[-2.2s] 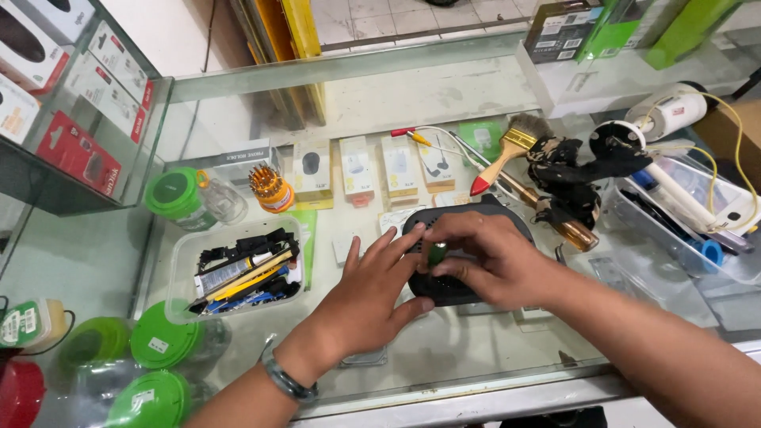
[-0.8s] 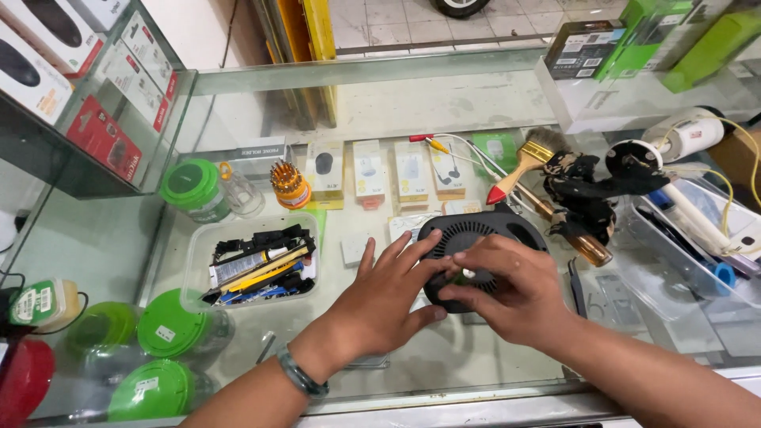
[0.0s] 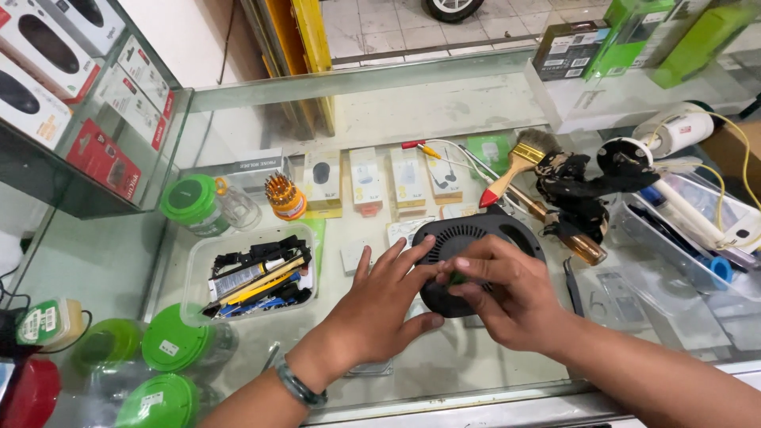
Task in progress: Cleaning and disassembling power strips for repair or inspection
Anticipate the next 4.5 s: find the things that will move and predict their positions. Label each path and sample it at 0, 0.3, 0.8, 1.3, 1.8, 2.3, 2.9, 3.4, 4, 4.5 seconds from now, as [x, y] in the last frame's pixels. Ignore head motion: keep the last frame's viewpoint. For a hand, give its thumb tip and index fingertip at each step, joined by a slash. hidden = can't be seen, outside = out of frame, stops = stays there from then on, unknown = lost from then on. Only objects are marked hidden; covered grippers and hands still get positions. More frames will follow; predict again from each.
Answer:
black portable speaker: [478, 262] [478, 262] [478, 261] [480, 259] [470, 253] [442, 227] [462, 247] stops
green-handled screwdriver: [455, 277] [452, 279] [462, 284] [458, 272] [432, 268] [412, 238] [427, 257] [423, 271] stops
left hand: [440, 320]/[444, 269] [441, 322]/[435, 279] [442, 325]/[435, 280] [452, 319]/[444, 269] [448, 315]/[432, 240] [426, 280]/[405, 241] [442, 303]/[430, 235] [438, 302]/[426, 235] [437, 297]/[431, 244] [437, 298]/[430, 245]
right hand: [462, 288]/[458, 265] [465, 286]/[454, 261] [475, 294]/[469, 268] [452, 286]/[461, 256] [430, 282]/[423, 243] [416, 253]/[408, 217] [434, 269]/[427, 233] [436, 277]/[416, 251] [432, 286]/[415, 254] [430, 284]/[422, 246]

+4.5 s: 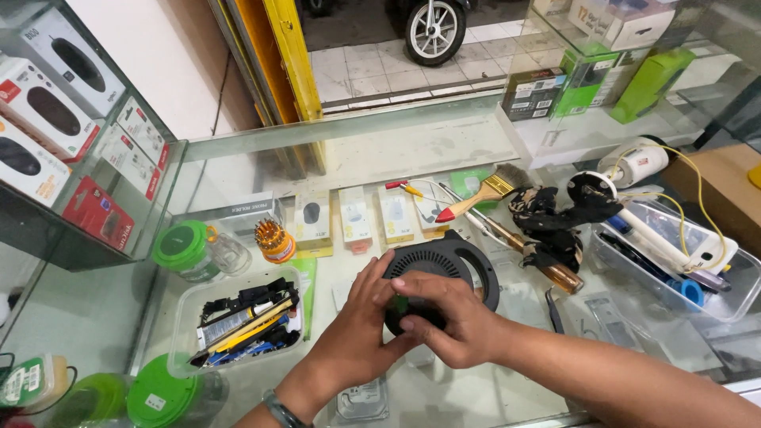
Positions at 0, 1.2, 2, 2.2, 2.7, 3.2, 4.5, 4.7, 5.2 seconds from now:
black portable speaker: [442, 282] [440, 277] [437, 277] [437, 278] [435, 278] [435, 280] [433, 285] [427, 288] [434, 305]
green-handled screwdriver: [400, 304] [407, 297] [412, 296] [411, 299] [408, 296] [408, 296] [475, 219] [458, 223] [431, 252]
left hand: [420, 333]/[411, 281] [419, 334]/[402, 308] [409, 324]/[408, 295] [407, 322]/[411, 289] [413, 323]/[414, 296] [410, 324]/[403, 327] [425, 339]/[384, 260] [424, 340]/[381, 251] [432, 359]/[391, 258]
right hand: [408, 320]/[395, 283] [407, 309]/[414, 280] [414, 309]/[413, 281] [411, 310]/[407, 281] [418, 308]/[409, 275] [413, 305]/[401, 280] [465, 231]/[495, 193] [446, 236]/[479, 199] [418, 264]/[438, 233]

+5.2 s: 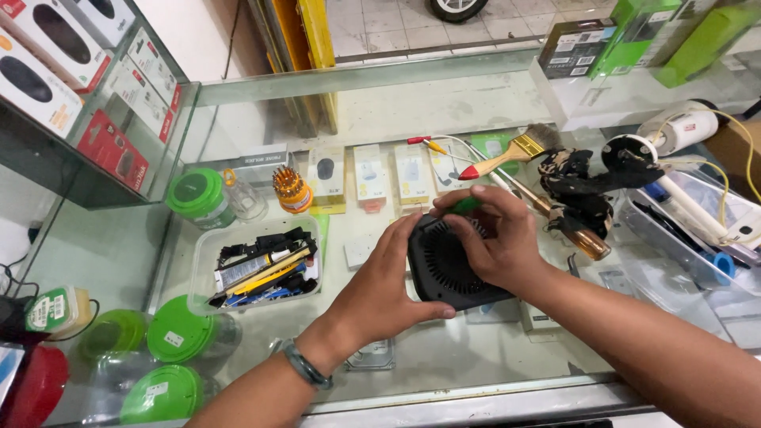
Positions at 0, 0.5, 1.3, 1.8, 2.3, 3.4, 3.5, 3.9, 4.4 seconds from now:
black portable speaker: [460, 262] [470, 266] [473, 274] [471, 272] [473, 269] [467, 271] [463, 271] [466, 269] [287, 248]
green-handled screwdriver: [463, 207] [432, 215] [428, 217] [430, 207] [436, 212] [521, 150] [544, 163] [506, 230] [494, 223]
left hand: [455, 313]/[417, 212] [452, 317]/[425, 231] [448, 301]/[432, 236] [449, 300]/[433, 232] [449, 303]/[436, 245] [443, 330]/[422, 223] [442, 333]/[421, 224] [453, 334]/[436, 224] [294, 322]/[215, 225]
right hand: [446, 219]/[473, 187] [444, 224]/[437, 189] [441, 215]/[425, 195] [436, 216]/[426, 187] [439, 224]/[438, 193] [494, 173]/[493, 120] [515, 174]/[510, 163] [487, 243]/[535, 256] [481, 237]/[462, 217]

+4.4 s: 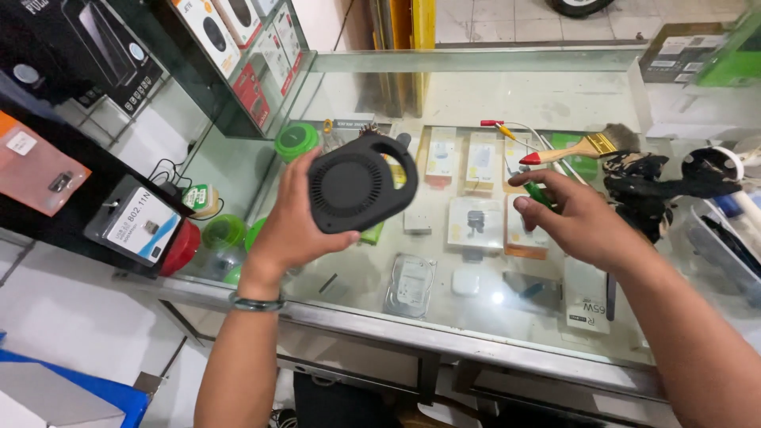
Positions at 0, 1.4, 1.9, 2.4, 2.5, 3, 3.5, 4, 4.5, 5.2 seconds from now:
black portable speaker: [360, 184] [309, 187] [226, 189] stops
green-handled screwdriver: [536, 193] [587, 169] [586, 182] [586, 177] [589, 177] [580, 180] [569, 184] [523, 196] [530, 215] outside
clear plastic tub of small tools: hidden [334, 208] [295, 196] [269, 192] stops
orange screwdriver bit holder: [369, 130] [369, 130] [369, 130] [369, 130] [369, 130] [362, 130] [341, 123] stops
clear bottle with orange nozzle: [329, 134] [329, 134] [329, 134] [334, 151] hidden hidden hidden [308, 146] stops
cream power strip body with cord: hidden hidden hidden hidden hidden hidden hidden hidden [736, 336] [692, 288]
cream power strip back cover: hidden hidden hidden hidden hidden hidden hidden hidden [741, 317] [703, 274]
left hand: [355, 233]/[317, 148] [397, 231]/[403, 191] [327, 222]/[329, 219] [350, 166]/[319, 123] [389, 158]/[356, 106] [367, 141]/[339, 92] [347, 135]/[318, 84] [366, 125]/[354, 80] [399, 154]/[402, 124] [413, 178]/[419, 155]
right hand: [519, 201]/[510, 185] [576, 173]/[580, 166] [578, 186]/[581, 186] [583, 184]/[584, 182] [582, 182]/[583, 184] [578, 188]/[579, 185] [566, 191]/[562, 189] [521, 201]/[514, 187] [520, 216]/[511, 202] [698, 333]/outside

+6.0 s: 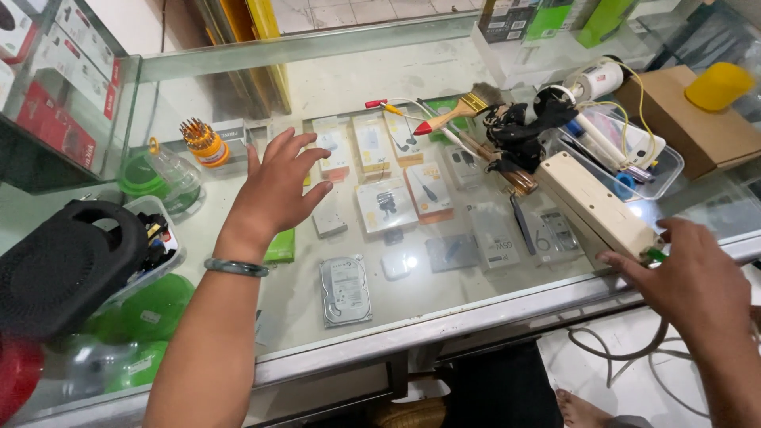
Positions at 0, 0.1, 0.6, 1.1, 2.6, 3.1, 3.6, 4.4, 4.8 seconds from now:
green-handled screwdriver: [653, 254] [647, 257] [637, 289] [409, 184] hidden hidden [429, 169] [419, 221] [416, 229]
cream power strip body with cord: [591, 215] [590, 214] [553, 225] [325, 158] [328, 158] [324, 161] [318, 158] [308, 150] [310, 149]
cream power strip back cover: [598, 203] [597, 202] [561, 211] [333, 142] [409, 125] [394, 181] [401, 179] [393, 164] [393, 164]
left hand: [327, 185]/[326, 160] [330, 187]/[330, 162] [355, 194]/[354, 161] [286, 112]/[273, 105] [277, 128]/[330, 108] [265, 135]/[337, 109] [262, 136]/[338, 108] [248, 144]/[315, 102] [253, 145]/[321, 106]
right hand: [602, 252]/[666, 231] [600, 256]/[650, 246] [571, 284]/[615, 242] [365, 196]/[394, 169] [445, 137]/[398, 150] [392, 160]/[388, 188] [415, 173]/[437, 180] [390, 220]/[397, 221] [384, 233]/[389, 220]

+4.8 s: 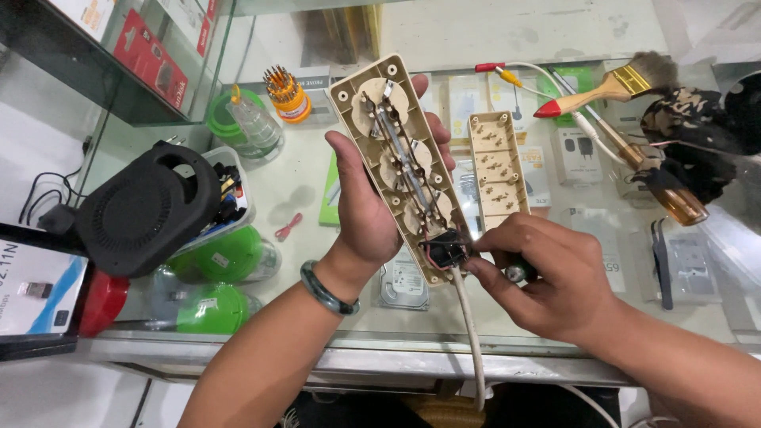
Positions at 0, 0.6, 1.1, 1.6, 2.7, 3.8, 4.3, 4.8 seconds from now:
green-handled screwdriver: [515, 270] [555, 278] [592, 304] [539, 317] [543, 263] [524, 217] [522, 204] [534, 204]
cream power strip body with cord: [402, 169] [407, 172] [406, 172] [408, 171] [401, 165] [371, 151] [370, 145] [383, 152]
left hand: [329, 134]/[422, 85] [334, 133]/[432, 88] [328, 137]/[427, 86] [344, 172]/[424, 94] [333, 152]/[414, 93] [305, 174]/[374, 85] [288, 131]/[364, 69] [308, 135]/[384, 74]
right hand: [470, 264]/[479, 249] [529, 270]/[497, 247] [603, 333]/[592, 278] [524, 353]/[524, 287] [547, 269]/[518, 253] [549, 215]/[508, 209] [569, 184]/[513, 197] [581, 175]/[525, 200]

